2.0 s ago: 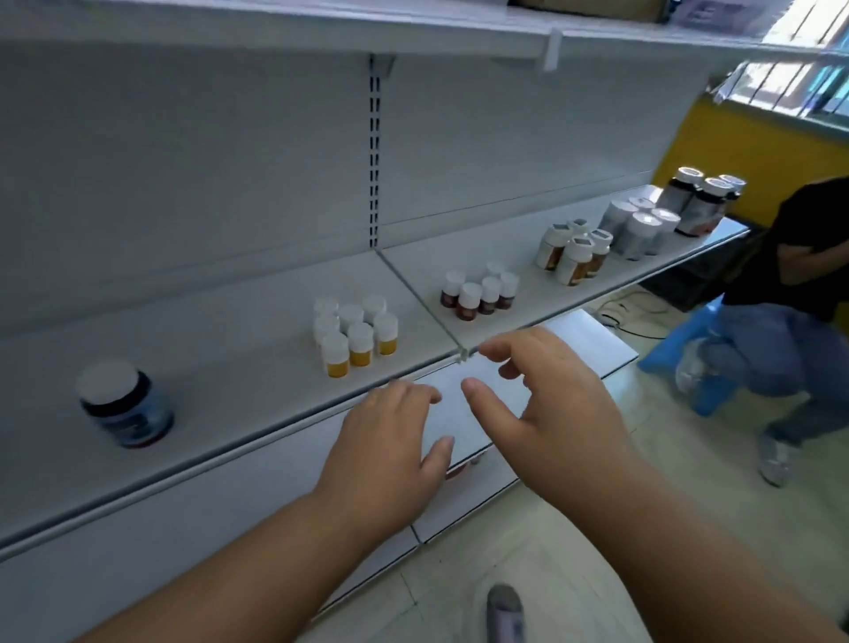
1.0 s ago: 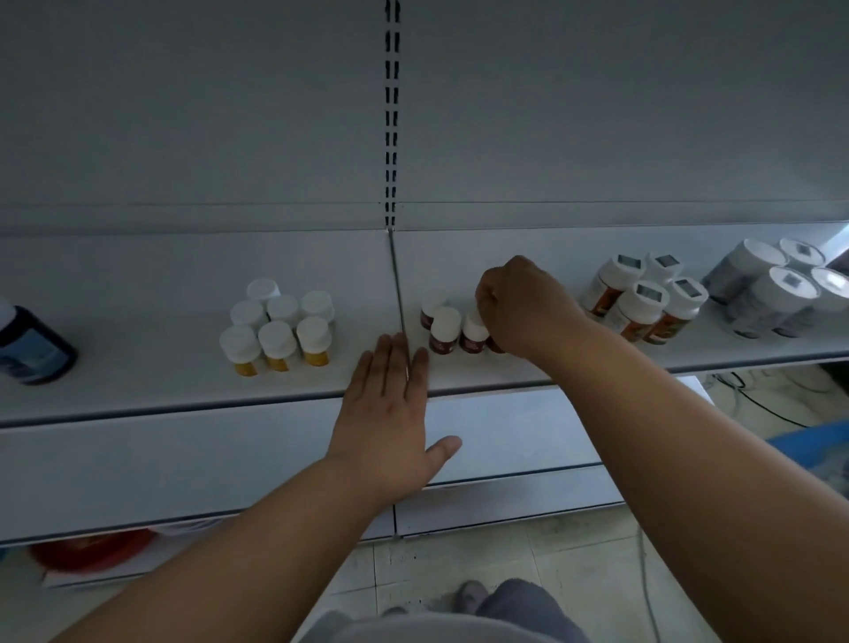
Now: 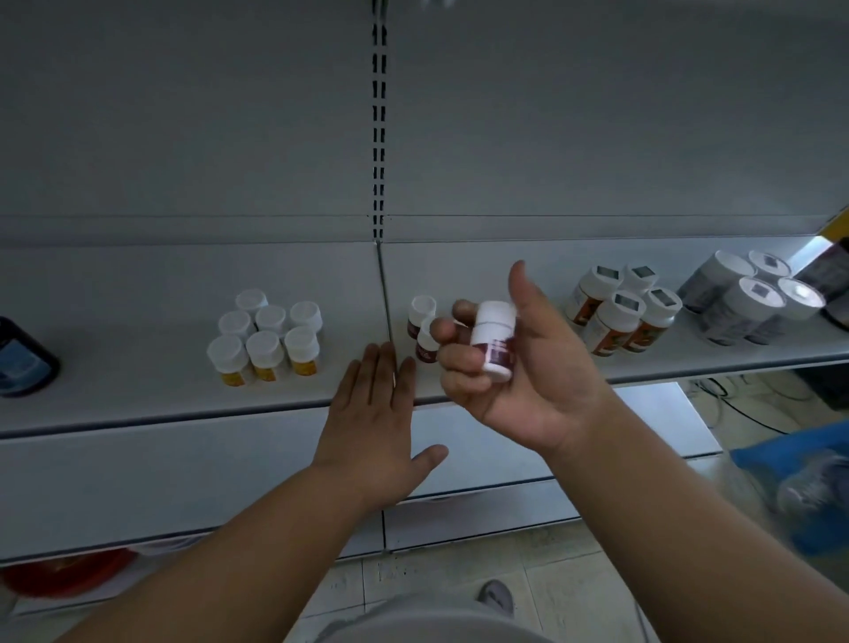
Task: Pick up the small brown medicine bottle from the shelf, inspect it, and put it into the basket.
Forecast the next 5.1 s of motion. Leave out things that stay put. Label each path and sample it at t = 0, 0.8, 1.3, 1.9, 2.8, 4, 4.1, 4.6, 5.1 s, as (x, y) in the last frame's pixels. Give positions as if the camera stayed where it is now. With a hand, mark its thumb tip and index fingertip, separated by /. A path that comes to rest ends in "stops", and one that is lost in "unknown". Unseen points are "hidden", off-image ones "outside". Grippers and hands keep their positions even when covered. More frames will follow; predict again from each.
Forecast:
small brown-label medicine bottle: (494, 341) (468, 362) (476, 351) (448, 386) hidden outside outside outside outside
left hand: (450, 433)/(409, 347) (450, 435)/(409, 346) (449, 433)/(408, 346) (451, 430)/(421, 374) unknown
right hand: (501, 266)/(453, 311) (476, 317)/(420, 339) (455, 371)/(462, 333) (439, 345)/(433, 375) unknown

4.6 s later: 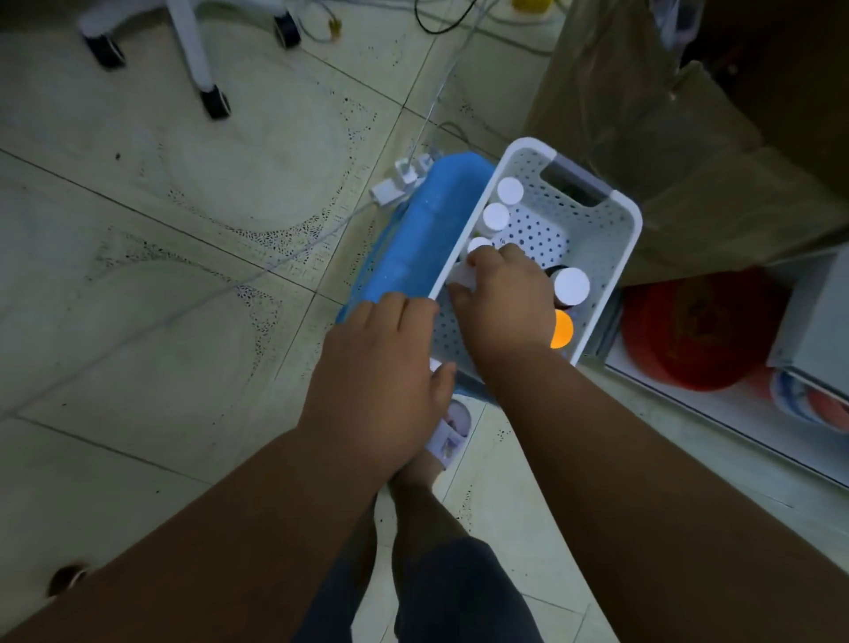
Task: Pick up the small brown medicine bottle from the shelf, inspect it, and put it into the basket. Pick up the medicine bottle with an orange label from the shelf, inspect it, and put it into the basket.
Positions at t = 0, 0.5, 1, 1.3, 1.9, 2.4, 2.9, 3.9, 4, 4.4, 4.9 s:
left hand: (447, 364)/(429, 318) (447, 465)/(428, 380) unknown
right hand: (464, 279)/(477, 267) (540, 431)/(558, 362) unknown

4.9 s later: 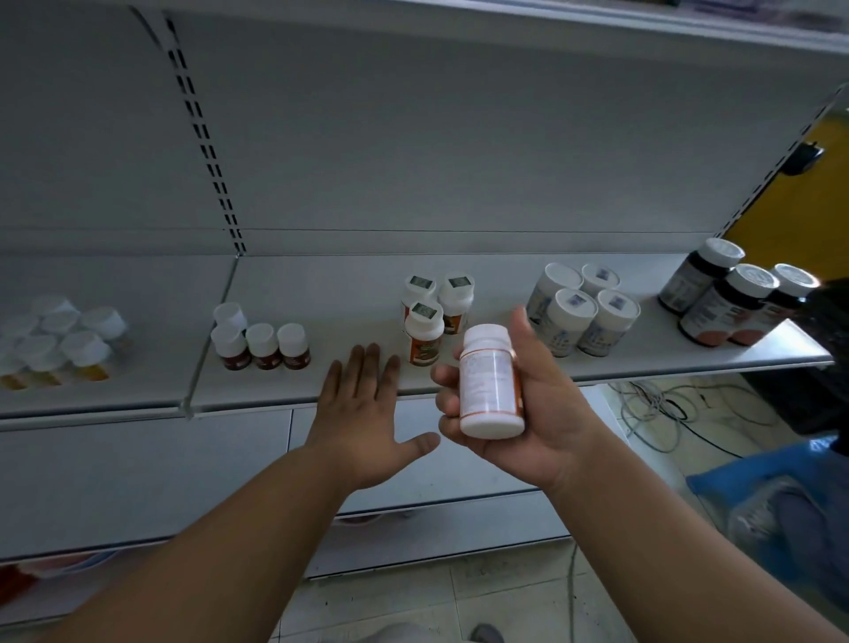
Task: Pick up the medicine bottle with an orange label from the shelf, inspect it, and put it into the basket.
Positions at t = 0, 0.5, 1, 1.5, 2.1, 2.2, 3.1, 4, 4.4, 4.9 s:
white bottle with orange label: (490, 382) (466, 383) (493, 376) (479, 328) hidden hidden (471, 312) stops
white bottle with orange label: (424, 333) (424, 333) (424, 333) (424, 333) (424, 333) (422, 337) (500, 367) (467, 385) (454, 357) (451, 370)
right hand: (504, 308)/(442, 353) (452, 356)/(452, 335) (482, 319)/(447, 368) (468, 324)/(478, 295) (418, 342)/(428, 307) (418, 351)/(430, 323) (511, 294)/(446, 335) (480, 343)/(425, 343) (436, 384)/(446, 325) (456, 311)/(425, 339)

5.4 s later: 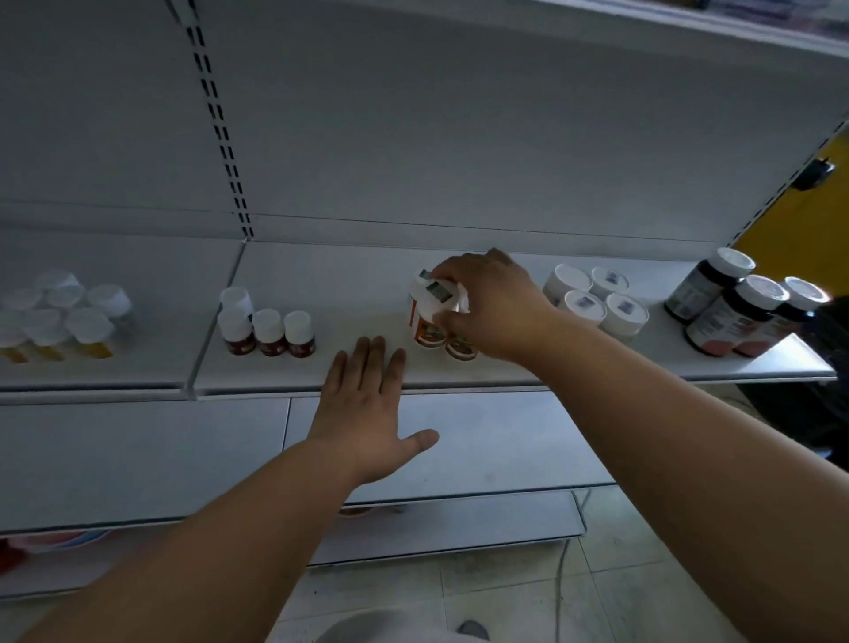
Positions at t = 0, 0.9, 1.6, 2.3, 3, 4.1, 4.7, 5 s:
white bottle with orange label: (434, 309) (430, 326) stops
white bottle with orange label: (473, 275) (478, 255) (511, 364) (511, 375) (483, 368) (309, 412) hidden hidden
left hand: (435, 423)/(398, 342) (437, 426)/(399, 342) (437, 427)/(400, 343) (437, 422)/(401, 341) (437, 422)/(399, 340) (322, 487)/(256, 427) unknown
right hand: (437, 309)/(432, 268) (495, 234)/(497, 223) (523, 282)/(457, 327) (522, 296)/(459, 334) (481, 342)/(464, 319) (308, 428)/(303, 379) unknown

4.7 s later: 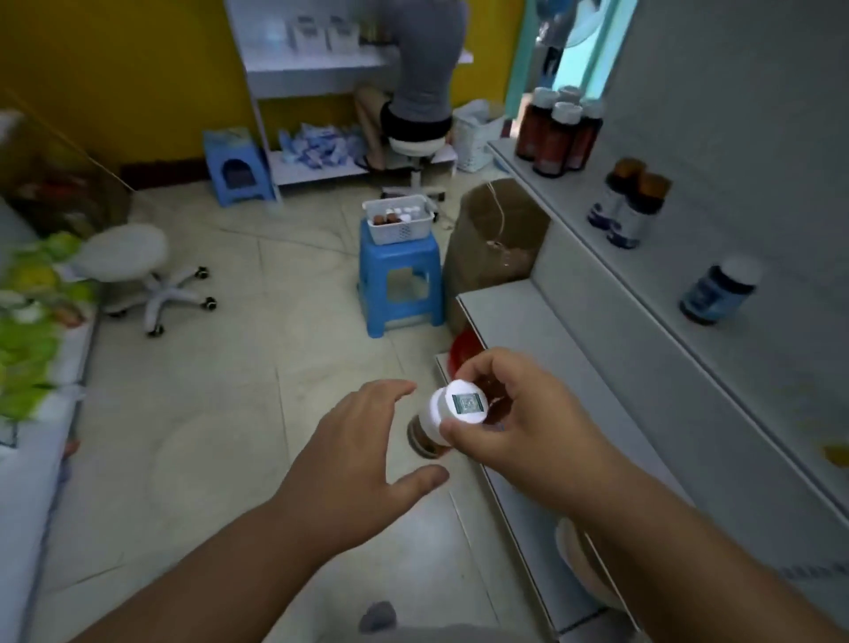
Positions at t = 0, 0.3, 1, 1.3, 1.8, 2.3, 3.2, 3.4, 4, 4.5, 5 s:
white bottle with orange label: (446, 419) (364, 249) (364, 122) (399, 146) (415, 215) (399, 149) hidden hidden hidden hidden hidden
left hand: (453, 476)/(420, 380) (373, 292)/(355, 247) (364, 144)/(361, 144) (388, 157)/(392, 153) (400, 207)/(398, 207) (392, 157)/(390, 161) (409, 293)/(450, 295) (474, 406)/(527, 412) outside outside outside
right hand: (439, 423)/(456, 386) (355, 248)/(369, 228) (361, 122)/(370, 117) (397, 147)/(405, 143) (416, 216)/(419, 213) (401, 150)/(409, 147) (400, 188)/(435, 180) (509, 311)/(568, 325) unknown

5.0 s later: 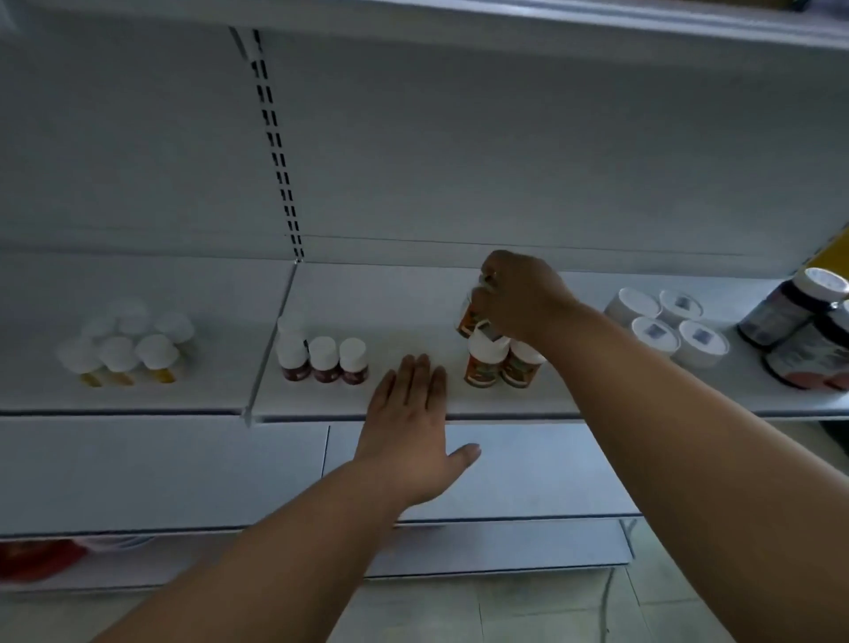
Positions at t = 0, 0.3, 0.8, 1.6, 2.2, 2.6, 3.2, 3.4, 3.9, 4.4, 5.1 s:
white bottle with orange label: (475, 313) (493, 288) (536, 404) (509, 425) (512, 427) (507, 400) (547, 400) (538, 369) (166, 507) hidden outside
left hand: (479, 436)/(440, 360) (485, 439)/(438, 359) (487, 443)/(449, 362) (474, 436)/(447, 361) (476, 441)/(440, 360) (484, 440)/(440, 358) (485, 439)/(441, 359) (484, 441)/(443, 360) (250, 543)/(192, 480) outside outside
right hand: (480, 289)/(488, 282) (526, 233)/(509, 221) (547, 326)/(468, 362) (522, 377)/(459, 385) (523, 373)/(470, 381) (487, 420)/(505, 368) (553, 335)/(504, 365) (545, 314)/(500, 344) (133, 542)/(134, 491) unknown

